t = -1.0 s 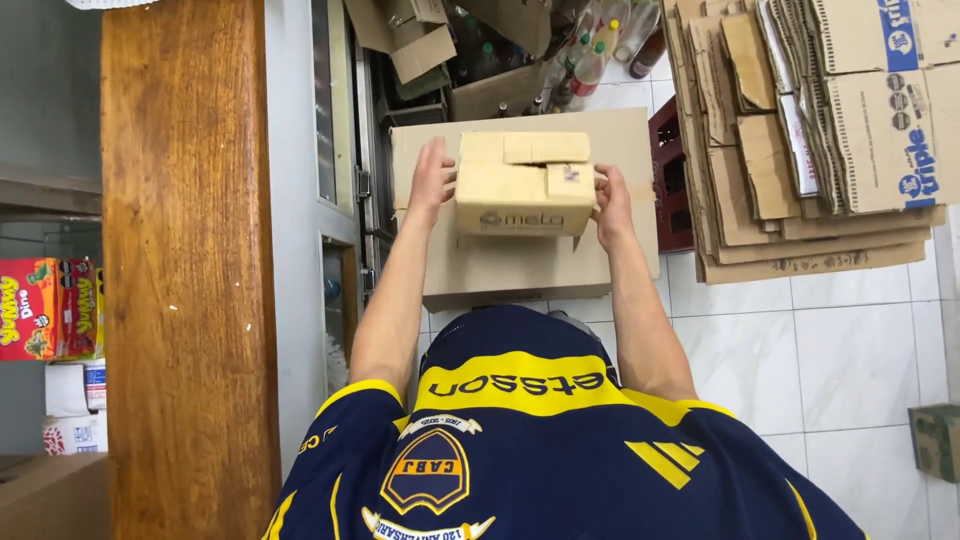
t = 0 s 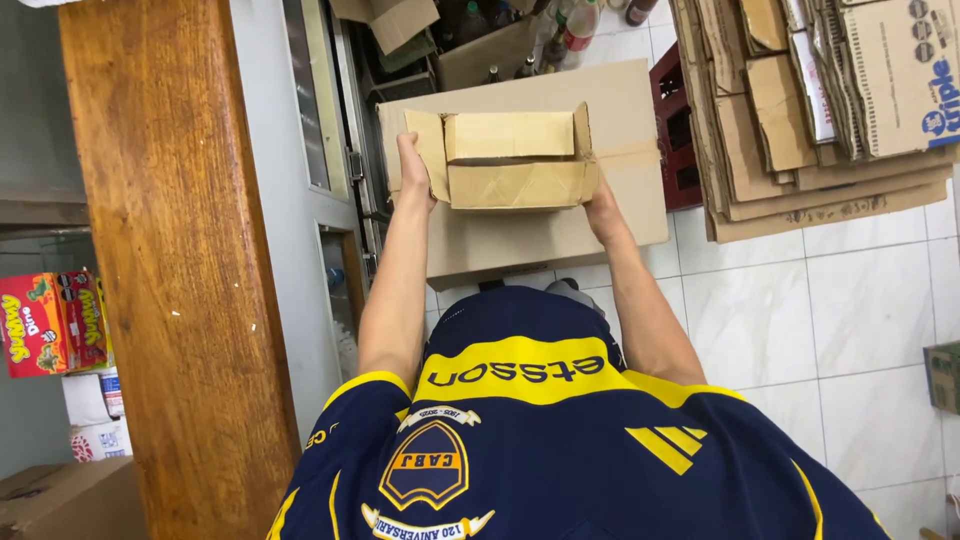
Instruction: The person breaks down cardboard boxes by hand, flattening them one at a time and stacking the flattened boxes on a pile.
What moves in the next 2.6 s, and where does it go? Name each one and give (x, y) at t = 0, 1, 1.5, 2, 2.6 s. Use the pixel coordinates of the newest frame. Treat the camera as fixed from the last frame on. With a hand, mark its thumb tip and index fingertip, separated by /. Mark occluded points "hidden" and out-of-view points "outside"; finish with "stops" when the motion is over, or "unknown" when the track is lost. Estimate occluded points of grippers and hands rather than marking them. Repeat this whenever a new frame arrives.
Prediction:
small tan cardboard box with meta logo: (507, 159) (586, 128) (784, 68) (916, 9) outside
left hand: (416, 127)/(438, 125) (516, 131)/(498, 127) (709, 50)/(681, 23) outside outside
right hand: (565, 173)/(580, 135) (661, 180)/(653, 174) (849, 169)/(912, 177) (956, 111)/outside (933, 100)/(950, 92)

